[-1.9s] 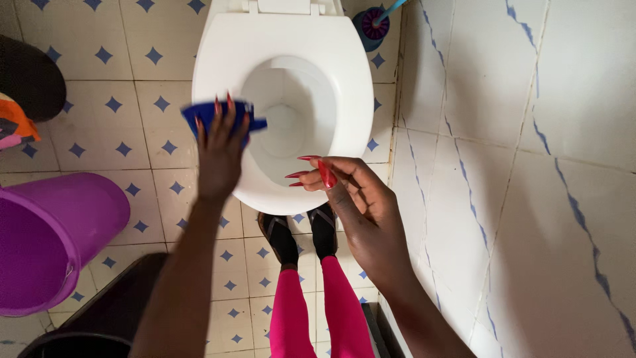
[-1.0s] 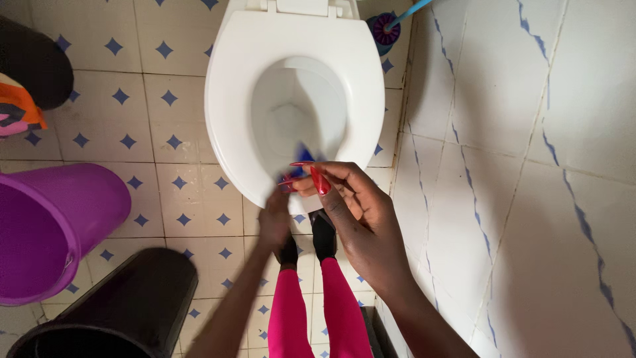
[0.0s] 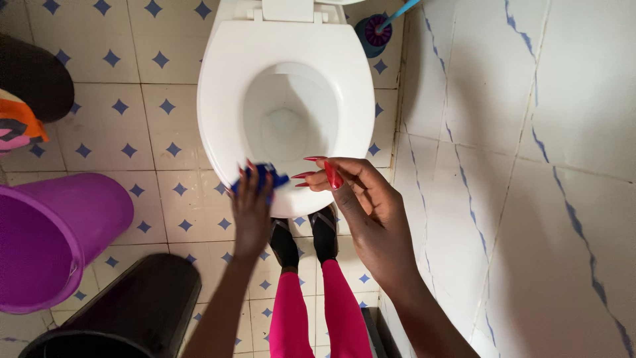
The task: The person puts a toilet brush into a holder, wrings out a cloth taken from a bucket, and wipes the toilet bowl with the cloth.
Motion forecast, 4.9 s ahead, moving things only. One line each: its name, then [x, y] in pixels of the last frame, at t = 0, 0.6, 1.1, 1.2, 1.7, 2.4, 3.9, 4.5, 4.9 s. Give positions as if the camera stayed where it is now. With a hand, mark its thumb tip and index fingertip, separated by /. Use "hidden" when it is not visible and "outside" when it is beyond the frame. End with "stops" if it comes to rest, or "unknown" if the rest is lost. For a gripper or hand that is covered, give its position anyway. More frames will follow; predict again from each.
blue cloth: [258, 181] [276, 148] [216, 85] [216, 115] [274, 204] [199, 35] [220, 48] [246, 171] [314, 185]
left hand: [267, 199]/[270, 173] [260, 148]/[260, 133] [223, 106]/[225, 78] [224, 135]/[224, 108] [284, 225]/[290, 198] [217, 56]/[223, 23] [220, 70]/[226, 39] [258, 198]/[267, 172] [325, 205]/[329, 189]
right hand: [336, 183]/[322, 165] [339, 186]/[325, 171] [347, 188]/[331, 173] [347, 188]/[330, 172] [347, 187]/[330, 170] [367, 183]/[352, 168] [370, 195]/[353, 177] [362, 194]/[347, 176] [363, 199]/[348, 180]

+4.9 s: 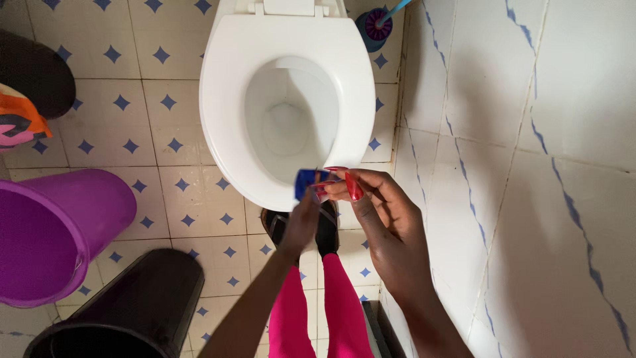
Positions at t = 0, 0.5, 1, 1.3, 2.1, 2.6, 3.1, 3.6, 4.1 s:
blue cloth: [310, 183] [218, 40] [219, 143] [279, 188] [211, 77] [241, 176] [326, 139] [225, 61] [275, 184]
left hand: [322, 203]/[325, 186] [229, 61]/[239, 35] [245, 159]/[247, 139] [297, 203]/[302, 181] [222, 104]/[224, 76] [257, 201]/[260, 175] [313, 153]/[312, 131] [248, 97]/[249, 68] [299, 201]/[304, 175]
right hand: [355, 191]/[341, 174] [367, 189]/[350, 173] [362, 192]/[345, 174] [362, 193]/[346, 175] [365, 200]/[349, 183] [356, 198]/[342, 181] [344, 206]/[336, 186] [350, 208]/[342, 189] [334, 210]/[326, 187]

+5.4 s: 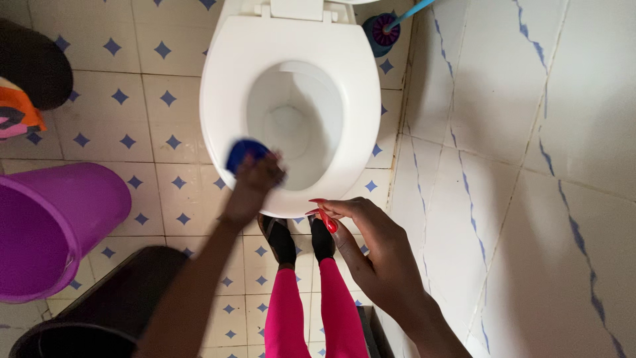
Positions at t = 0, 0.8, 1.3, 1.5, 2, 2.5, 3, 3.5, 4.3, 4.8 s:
blue cloth: [248, 157] [184, 16] [316, 39] [358, 88] [169, 53] [258, 20] [385, 158] [144, 32] [361, 86] [249, 74]
left hand: [272, 192]/[286, 168] [214, 59]/[195, 45] [331, 60]/[350, 32] [376, 118]/[393, 96] [179, 84]/[181, 70] [284, 40]/[282, 7] [386, 155]/[396, 148] [169, 66]/[155, 52] [372, 122]/[389, 108] [234, 94]/[225, 78]
right hand: [335, 226]/[324, 204] [341, 238]/[331, 213] [357, 230]/[345, 206] [351, 233]/[341, 208] [354, 240]/[343, 217] [352, 238]/[343, 212] [354, 241]/[342, 215] [360, 246]/[350, 222] [359, 248]/[349, 225] [360, 251]/[350, 229]

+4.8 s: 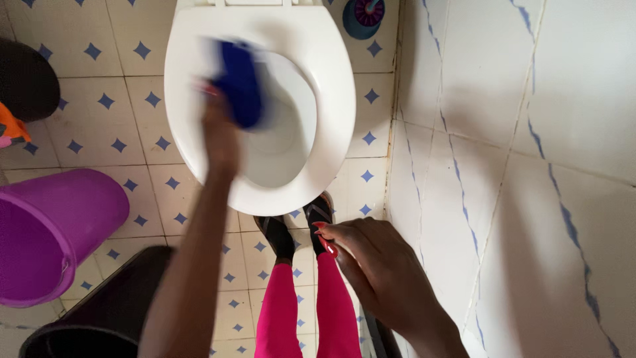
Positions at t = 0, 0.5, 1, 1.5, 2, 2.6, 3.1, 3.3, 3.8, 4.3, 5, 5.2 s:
blue cloth: [238, 83] [200, 39] [343, 81] [150, 45] [273, 22] [379, 134] [183, 41] [221, 19] [353, 88] [313, 164] [310, 32] [352, 93]
left hand: [224, 102]/[216, 87] [236, 55]/[222, 21] [370, 113]/[380, 96] [163, 85]/[159, 69] [291, 45]/[295, 17] [353, 125]/[360, 133] [200, 47]/[181, 20] [254, 31]/outside [372, 132]/[381, 123] [284, 162]/[291, 150] [342, 67]/[348, 33] [377, 131]/[388, 106]
right hand: [336, 252]/[327, 230] [333, 247]/[322, 227] [329, 246]/[320, 225] [334, 253]/[324, 233] [331, 248]/[323, 228] [334, 253]/[325, 232] [333, 254]/[323, 233] [329, 255]/[323, 235] [332, 250]/[324, 227] [352, 260]/[335, 232] [340, 264]/[330, 240] [343, 260]/[330, 235]

